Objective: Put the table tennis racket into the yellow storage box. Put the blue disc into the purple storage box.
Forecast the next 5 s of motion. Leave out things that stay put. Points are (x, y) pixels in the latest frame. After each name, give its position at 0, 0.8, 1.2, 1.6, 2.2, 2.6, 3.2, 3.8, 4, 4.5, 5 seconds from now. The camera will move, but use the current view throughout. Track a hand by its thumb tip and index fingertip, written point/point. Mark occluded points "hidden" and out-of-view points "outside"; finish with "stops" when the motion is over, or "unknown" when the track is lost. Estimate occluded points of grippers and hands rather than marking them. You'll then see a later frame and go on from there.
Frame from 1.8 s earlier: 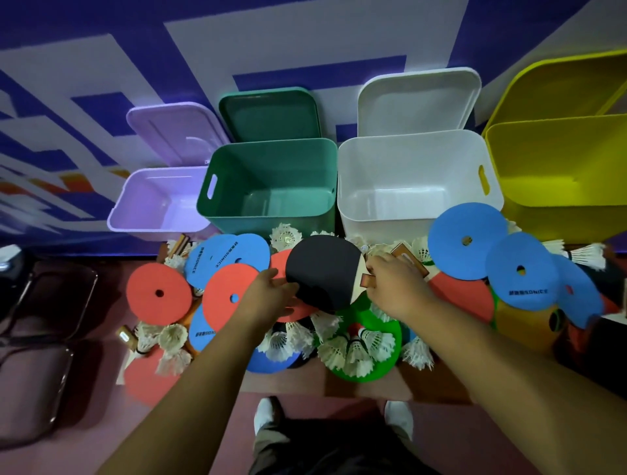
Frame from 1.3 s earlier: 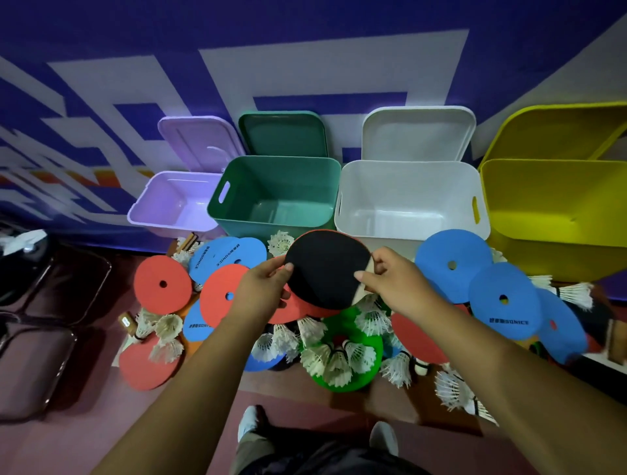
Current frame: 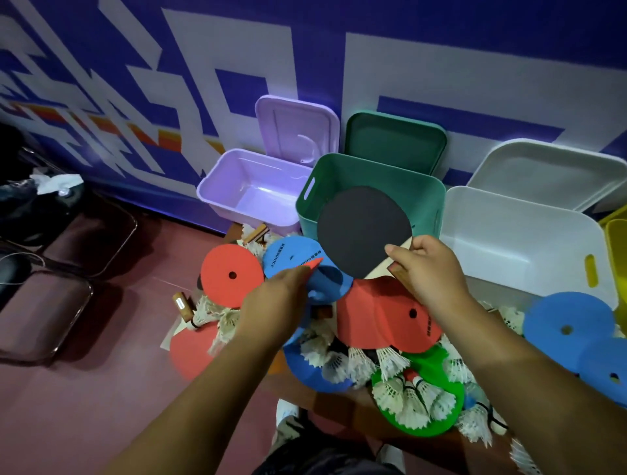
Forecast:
black table tennis racket: (367, 235) (370, 203) (362, 212) (435, 224) outside outside outside outside stops
red flat disc: (310, 265) (265, 200) (262, 207) stops
blue flat disc: (566, 331) (566, 331) (566, 331) (566, 331) (566, 331) (566, 331) (572, 333) (609, 350) (613, 354) (587, 338) (497, 290)
blue flat disc: (607, 374) (607, 374) (607, 374) (607, 374) (607, 374) (607, 374) (607, 374) (607, 374) (609, 379) outside (552, 281)
left hand: (303, 288)/(314, 269) (239, 177)/(244, 172) (313, 172)/(320, 188) (400, 193)/(405, 206) (617, 267)/(610, 268) (589, 293)/(585, 280) (579, 303)/(581, 302) (620, 315)/(623, 325) (623, 323)/(621, 331) (588, 306)/(591, 315) (478, 258)/(481, 265)
right hand: (386, 246)/(400, 259) (381, 210)/(392, 228) (375, 219)/(388, 238) (505, 247)/(497, 257) outside outside outside outside outside outside (618, 257)/(613, 263)

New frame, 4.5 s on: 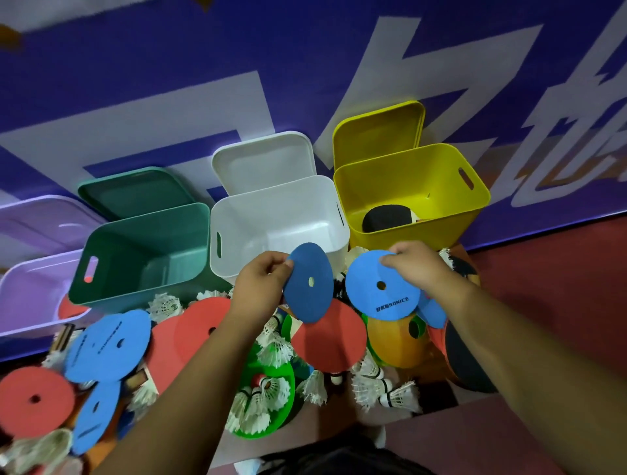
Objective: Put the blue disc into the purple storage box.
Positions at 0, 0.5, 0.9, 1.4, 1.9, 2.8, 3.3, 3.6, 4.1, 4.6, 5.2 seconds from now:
blue flat disc: (310, 282) (211, 289) (58, 323) outside outside hidden hidden hidden hidden hidden hidden
blue flat disc: (382, 285) (258, 255) (149, 285) (61, 284) (50, 278) (42, 303) stops
red flat disc: (34, 400) (34, 400) (34, 400) (34, 400) (34, 400) (57, 394) (42, 397) (32, 395) (59, 349) (45, 302) (90, 286)
blue flat disc: (121, 343) (121, 343) (121, 343) (121, 343) (121, 343) (121, 343) (131, 352) (131, 355) (105, 333) (86, 293) (79, 280)
left hand: (288, 261)/(293, 266) (169, 276)/(177, 279) (15, 330)/(24, 330) outside outside outside outside outside outside outside outside
right hand: (383, 259)/(395, 268) (256, 222)/(259, 227) (145, 261)/(142, 265) (44, 263)/(44, 266) (24, 267)/(27, 267) (60, 340)/(65, 334) (95, 358)/(113, 320) (96, 341)/(103, 325) (61, 315)/(74, 314) (38, 287)/(41, 290) (11, 276)/(15, 281)

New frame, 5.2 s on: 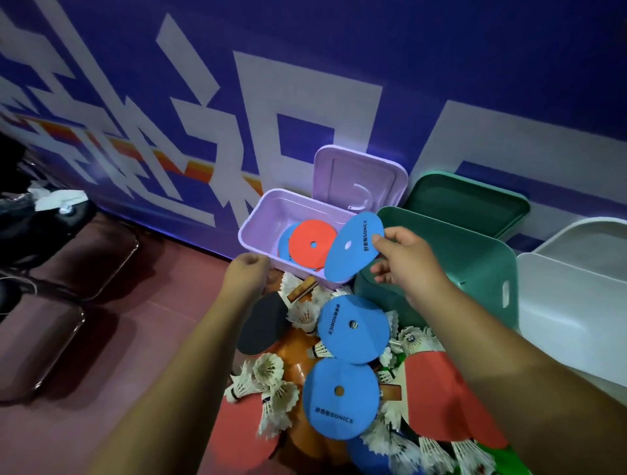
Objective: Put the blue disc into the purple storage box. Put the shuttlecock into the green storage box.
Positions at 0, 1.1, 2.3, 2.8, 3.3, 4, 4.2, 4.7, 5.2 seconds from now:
blue flat disc: (353, 247) (304, 243) stops
white shuttlecock: (243, 385) (243, 385) (255, 356) (342, 290) (403, 269) (405, 276) stops
white shuttlecock: (267, 369) (267, 369) (286, 325) (378, 284) (449, 274) (422, 270) stops
left hand: (267, 262)/(273, 266) (227, 365)/(236, 354) (257, 377)/(246, 371) (354, 305)/(350, 313) (424, 261)/(404, 242) (350, 302)/(353, 303) (320, 319)/(326, 324) (273, 383)/(278, 378) (280, 396)/(273, 378)
right hand: (375, 238)/(372, 243) (289, 328)/(286, 334) (313, 342)/(294, 333) (416, 299)/(412, 300) (521, 294)/(528, 265) (444, 304)/(431, 300) (406, 315)/(397, 318) (345, 337)/(339, 346) (319, 333)/(306, 312)

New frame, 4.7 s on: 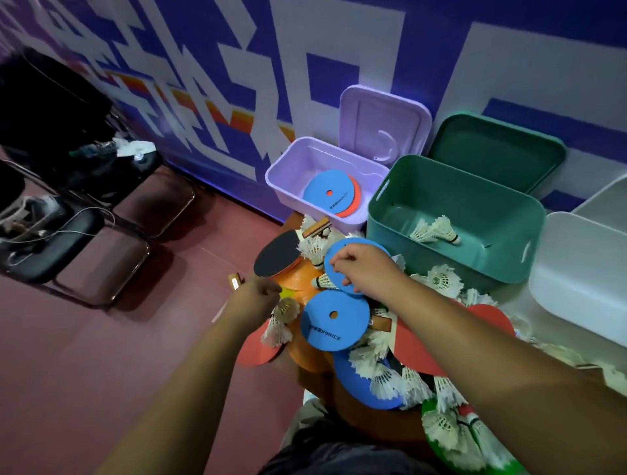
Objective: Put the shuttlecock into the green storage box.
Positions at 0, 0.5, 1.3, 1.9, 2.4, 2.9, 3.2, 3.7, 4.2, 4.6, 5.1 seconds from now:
white shuttlecock: (286, 309) (286, 312) (307, 264) (378, 231) (407, 208) (402, 226) stops
white shuttlecock: (313, 247) (307, 247) (338, 237) (494, 222) (454, 249) (454, 249) (454, 249) hidden hidden hidden hidden
white shuttlecock: (276, 331) (276, 331) (276, 331) (276, 331) (276, 331) (276, 331) (276, 331) (276, 331) (269, 336) (272, 325) (304, 288)
white shuttlecock: (323, 282) (323, 282) (323, 282) (323, 282) (323, 282) (323, 282) (323, 282) (323, 282) (328, 277) (332, 273) (339, 265)
left hand: (274, 294)/(279, 292) (281, 311)/(277, 295) (289, 255)/(290, 255) (373, 221)/(372, 222) (409, 190)/(404, 202) (363, 232)/(364, 237) (314, 268)/(319, 273) (257, 328)/(254, 319) (268, 317)/(257, 326) (268, 310)/(265, 312) (305, 274)/(296, 268)
right hand: (339, 261)/(331, 266) (319, 260)/(312, 241) (354, 239)/(350, 238) (512, 236)/(509, 223) (525, 269)/(511, 257) (470, 262)/(457, 263) (421, 271)/(411, 277) (349, 295)/(339, 296) (318, 286)/(312, 278) (313, 288)/(307, 281) (355, 261)/(357, 259)

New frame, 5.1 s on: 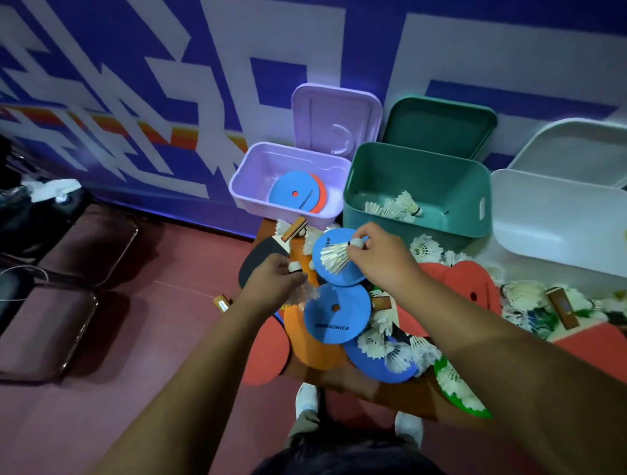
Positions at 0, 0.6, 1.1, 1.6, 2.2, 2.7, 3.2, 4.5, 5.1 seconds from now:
white shuttlecock: (303, 288) (374, 262) (406, 235) (418, 218) (418, 218) (418, 218) hidden hidden hidden
white shuttlecock: (339, 256) (471, 185) (502, 212) (502, 212) (502, 212) (502, 212) (502, 212) hidden hidden
white shuttlecock: (425, 250) (425, 250) (425, 250) (425, 250) (425, 250) (416, 250) (407, 222) (431, 219) (431, 219)
white shuttlecock: hidden hidden hidden hidden (396, 277) (385, 275) (384, 250) (403, 219) (403, 219)
left hand: (305, 273)/(293, 270) (381, 241)/(366, 250) (425, 219)/(407, 226) (429, 200)/(424, 207) (382, 270)/(391, 268) (393, 283)/(390, 286) (388, 263)/(386, 261) (359, 217)/(356, 212) (317, 275)/(313, 270)
right hand: (353, 248)/(354, 246) (494, 200)/(490, 196) (503, 238)/(498, 238) (528, 241)/(515, 241) (444, 260)/(429, 250) (453, 255)/(434, 244) (449, 237)/(431, 226) (447, 222)/(432, 224) (386, 245)/(381, 247)

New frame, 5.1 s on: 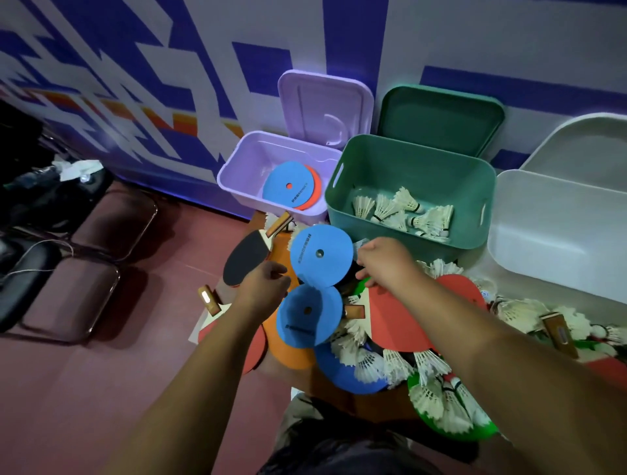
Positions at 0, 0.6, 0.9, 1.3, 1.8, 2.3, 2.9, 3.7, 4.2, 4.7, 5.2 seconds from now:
blue flat disc: (321, 255) (319, 255) (318, 253) (308, 228) (330, 193) (342, 195) (290, 189) stops
blue flat disc: (309, 313) (306, 314) (300, 309) (265, 273) (239, 197) (269, 177) hidden hidden hidden hidden hidden
red table tennis racket: (233, 336) (233, 336) (233, 336) (233, 336) (233, 336) (233, 336) (233, 336) (233, 336) (233, 336) (197, 342) (185, 330)
left hand: (285, 279)/(284, 272) (295, 307)/(274, 305) (280, 289)/(280, 297) (248, 245)/(254, 254) (219, 174)/(228, 185) (237, 183)/(243, 188) (224, 224)/(228, 230) (233, 276)/(238, 280) (196, 312)/(198, 317) (207, 338)/(201, 346) (203, 311)/(205, 315)
right hand: (360, 252)/(358, 252) (343, 264)/(347, 265) (337, 253)/(337, 253) (325, 218)/(323, 219) (337, 177)/(329, 181) (341, 178)/(336, 181) (292, 192)/(285, 192) (294, 267)/(290, 270) (258, 275)/(255, 277) (254, 263)/(264, 268) (252, 256)/(258, 259)

